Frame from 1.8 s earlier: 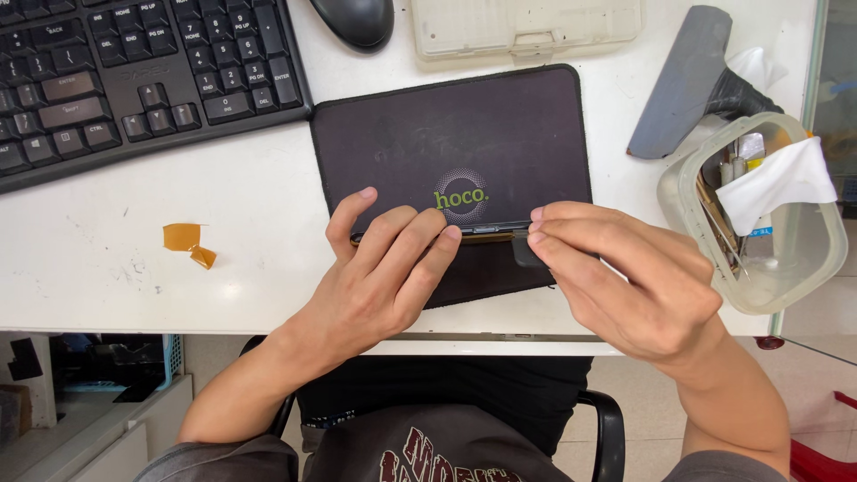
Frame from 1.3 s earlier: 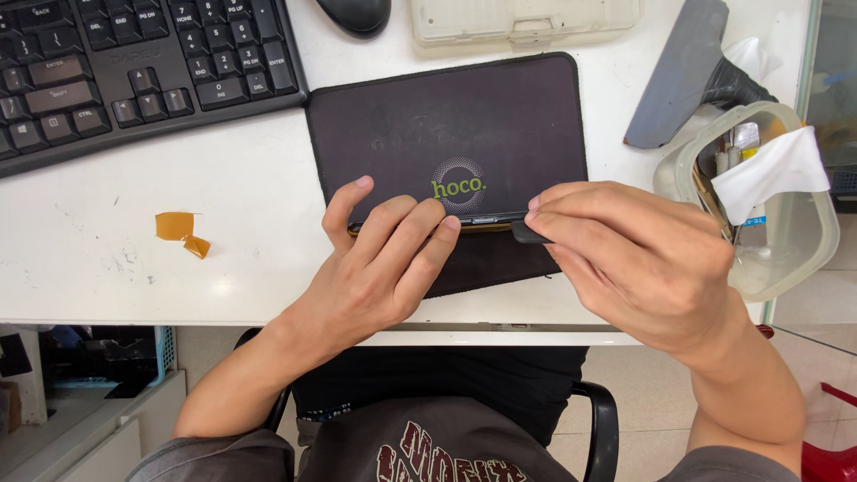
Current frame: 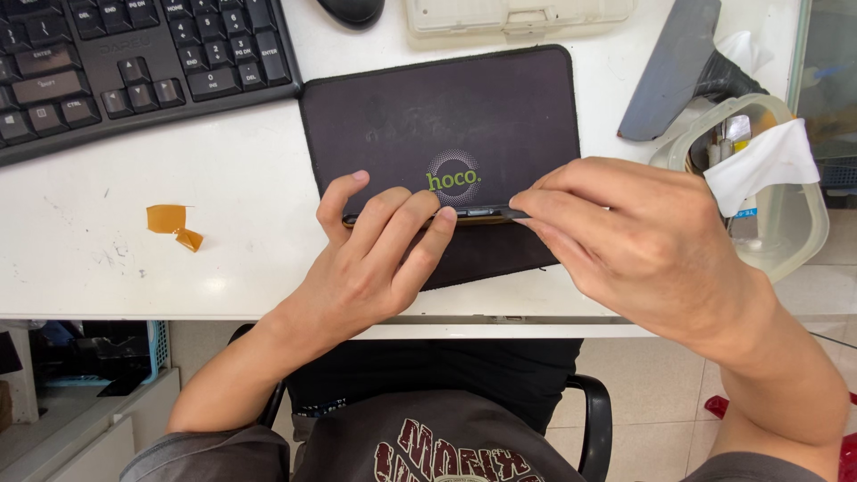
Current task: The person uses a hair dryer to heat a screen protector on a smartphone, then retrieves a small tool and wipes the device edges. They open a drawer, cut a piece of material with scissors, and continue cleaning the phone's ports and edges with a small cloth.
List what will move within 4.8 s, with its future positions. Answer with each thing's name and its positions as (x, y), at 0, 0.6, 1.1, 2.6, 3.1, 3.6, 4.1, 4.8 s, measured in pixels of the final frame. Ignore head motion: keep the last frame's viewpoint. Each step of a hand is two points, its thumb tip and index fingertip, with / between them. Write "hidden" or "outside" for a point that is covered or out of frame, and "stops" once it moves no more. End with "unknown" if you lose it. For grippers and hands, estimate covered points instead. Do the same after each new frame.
black-handled metal pry tool: (525, 214) (529, 213) (530, 239) (534, 223) (536, 215) (534, 218) (529, 216) (527, 212)
right hand: (523, 221)/(524, 203) (532, 213)/(531, 198) (537, 217)/(530, 210) (541, 229)/(530, 208) (538, 226)/(536, 212) (534, 224)/(533, 212) (529, 228)/(524, 203) (525, 229)/(511, 190)

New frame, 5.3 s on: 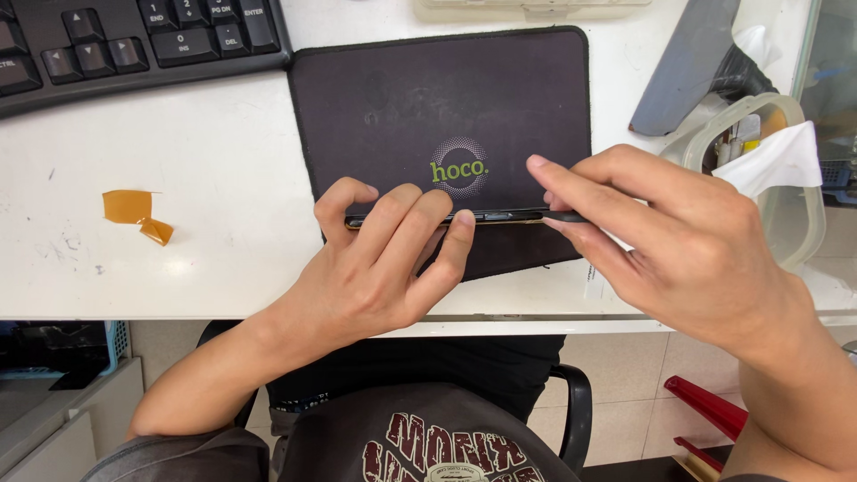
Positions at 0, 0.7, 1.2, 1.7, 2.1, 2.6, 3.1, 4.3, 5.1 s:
black-handled metal pry tool: (566, 216) (650, 204) (619, 183) stops
thin white card strip: (591, 272) (591, 272) (591, 272) (660, 320) (643, 255) (558, 210) (550, 211) (540, 221) (539, 219)
left hand: (431, 223)/(458, 219) (421, 222)/(455, 210) (423, 227)/(453, 207) (434, 223)/(461, 210) (429, 219)/(468, 199) (435, 216)/(467, 197) (431, 214)/(470, 197) (435, 214)/(465, 202) (447, 212)/(463, 208)
right hand: (567, 222)/(539, 167) (629, 199)/(663, 154) (625, 251)/(662, 220) (660, 325)/(677, 313) (669, 243)/(684, 233) (561, 195)/(570, 177) (551, 195)/(561, 182) (541, 215)/(542, 216) (540, 208)/(536, 225)

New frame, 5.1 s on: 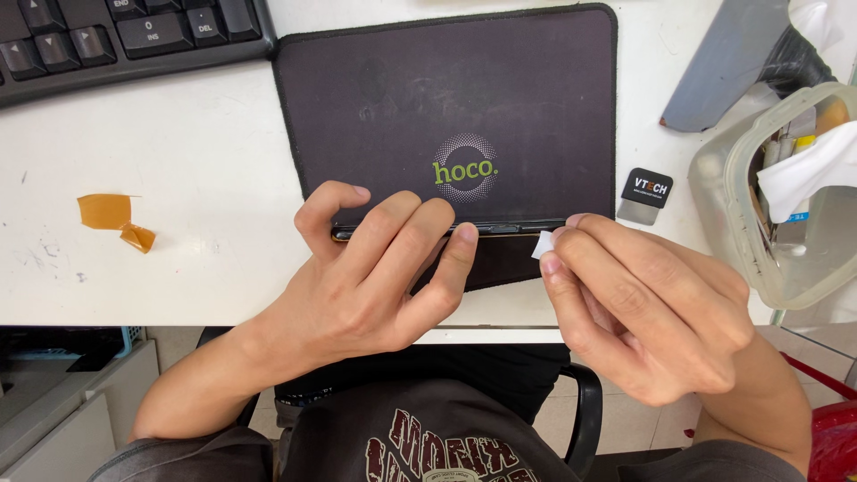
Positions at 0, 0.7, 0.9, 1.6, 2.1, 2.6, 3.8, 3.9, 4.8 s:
thin white card strip: (553, 248) (547, 248) (554, 255) (548, 249) (526, 244) (519, 240) (564, 237) (562, 238) (603, 262)
left hand: (448, 234)/(467, 236) (453, 239)/(466, 238) (450, 237)/(467, 236) (436, 232)/(470, 236) (436, 232)/(464, 233) (434, 234)/(460, 229) (428, 241)/(453, 232) (431, 242)/(453, 233) (425, 236)/(455, 239)
right hand: (556, 238)/(550, 260) (555, 234)/(548, 248) (550, 243)/(550, 242) (544, 239)/(560, 250) (531, 235)/(545, 239) (530, 244)/(536, 235) (535, 245)/(527, 233) (537, 246)/(529, 234) (640, 236)/(638, 222)

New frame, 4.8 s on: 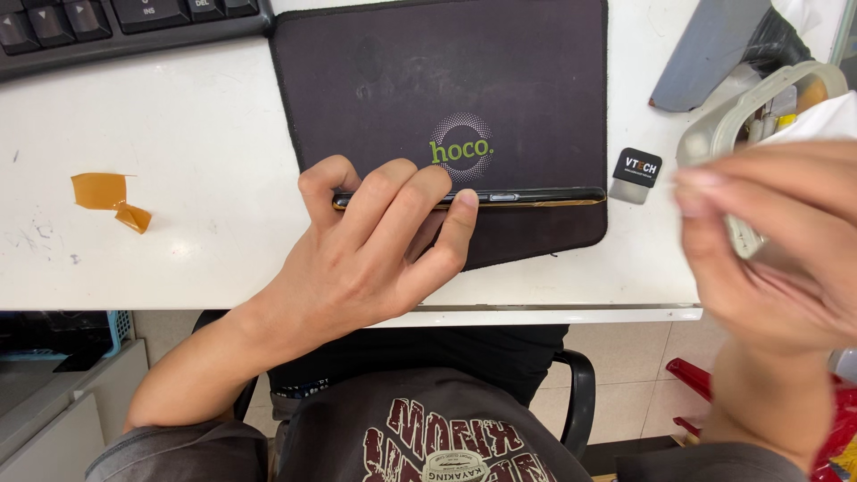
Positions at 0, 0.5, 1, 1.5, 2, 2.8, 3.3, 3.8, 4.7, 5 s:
black and gold smartphone: (470, 198) (466, 193) (472, 203) (480, 203) (484, 205) (483, 212) (485, 218) (484, 221) (477, 217) (477, 214)
black-handled metal pry tool: (635, 175) (635, 175) (656, 190) (657, 246) (562, 250) (547, 252) (549, 257) (555, 249) (553, 228) (547, 223)
thin white card strip: (610, 228) (623, 241) (623, 241) (623, 241) (623, 241) (623, 241) (623, 241) (623, 241) hidden hidden
left hand: (438, 202)/(470, 200) (439, 220)/(482, 183) (447, 200)/(472, 185) (439, 206)/(479, 181) (450, 211)/(483, 184) (457, 223)/(484, 194) (454, 224)/(481, 204) (451, 226)/(478, 206) (443, 223)/(479, 204) (445, 225)/(477, 199)
right hand: (648, 198)/(647, 181) (673, 195)/(672, 153) (672, 205)/(662, 173) (614, 239)/(629, 230) (569, 253)/(589, 247) (556, 248)/(562, 252) (563, 245)/(571, 253) (566, 245)/(584, 242) (570, 244)/(575, 230) (572, 247)/(574, 227)

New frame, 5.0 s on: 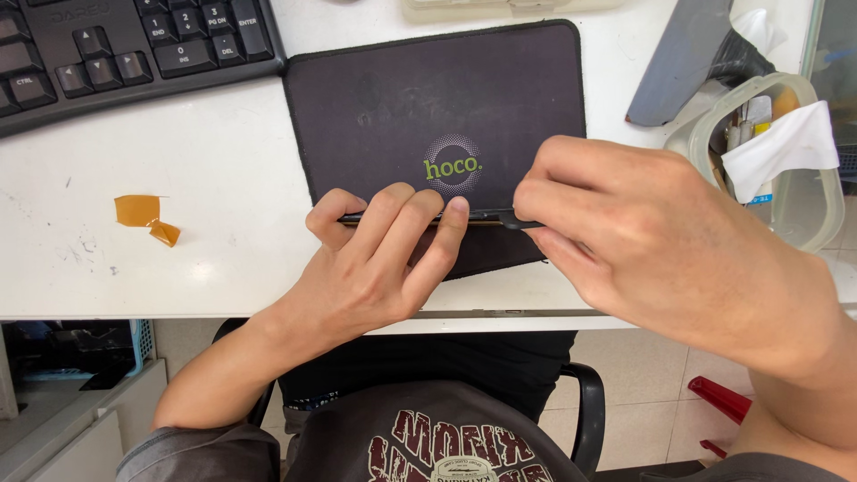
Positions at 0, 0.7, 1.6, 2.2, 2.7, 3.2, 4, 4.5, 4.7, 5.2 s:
black-handled metal pry tool: (517, 220) (523, 209) (529, 208) (510, 218) (511, 221) (510, 225) (476, 268) stops
thin white card strip: (597, 232) (597, 232) (597, 232) (597, 232) (597, 232) (597, 232) (597, 232) (597, 232) (606, 225) (621, 249)
right hand: (539, 240)/(537, 221) (511, 227)/(519, 202) (531, 220)/(530, 193) (536, 235)/(528, 209) (551, 241)/(532, 209) (580, 242)/(553, 222) (559, 277)/(554, 191) (579, 241)/(581, 211) (583, 242)/(589, 204) (609, 239)/(606, 226)

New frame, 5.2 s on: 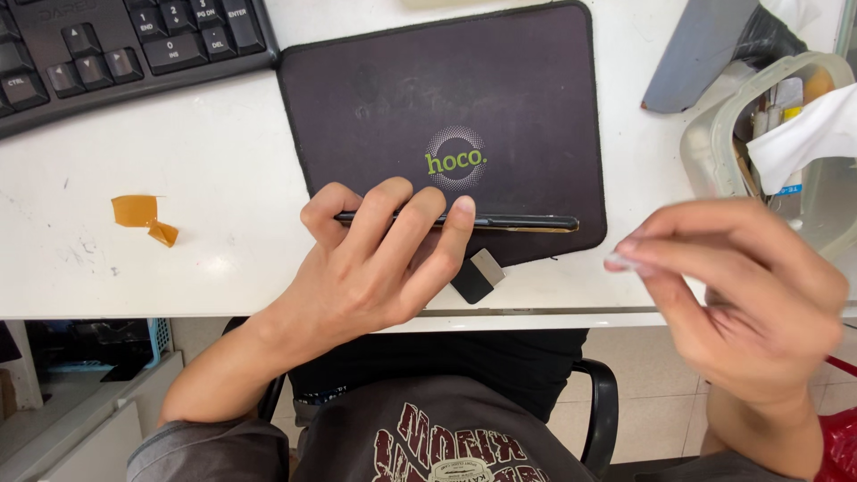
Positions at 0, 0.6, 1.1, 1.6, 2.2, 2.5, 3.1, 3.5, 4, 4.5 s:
black-handled metal pry tool: (477, 276) (477, 276) (477, 276) (477, 276) (477, 276) (477, 276) (477, 276) (465, 277) (528, 305) (533, 254)
thin white card strip: (632, 264) (530, 236) (527, 229) (531, 244) (522, 248) (534, 247) (629, 193) (619, 181) stops
left hand: (426, 220)/(459, 206) (433, 217)/(459, 205) (433, 217)/(463, 205) (435, 218)/(466, 206) (436, 222)/(461, 213) (435, 221)/(462, 214) (447, 220)/(461, 186) (471, 226)/(462, 189) (484, 227)/(474, 197) (489, 225)/(495, 195)
right hand: (619, 249)/(616, 235) (541, 229)/(545, 224) (537, 227)/(541, 224) (533, 234)/(535, 234) (529, 240)/(533, 237) (543, 244)/(541, 237) (613, 203)/(635, 181) (445, 322)/(466, 274) (525, 302)/(533, 287) (537, 264)/(558, 258)

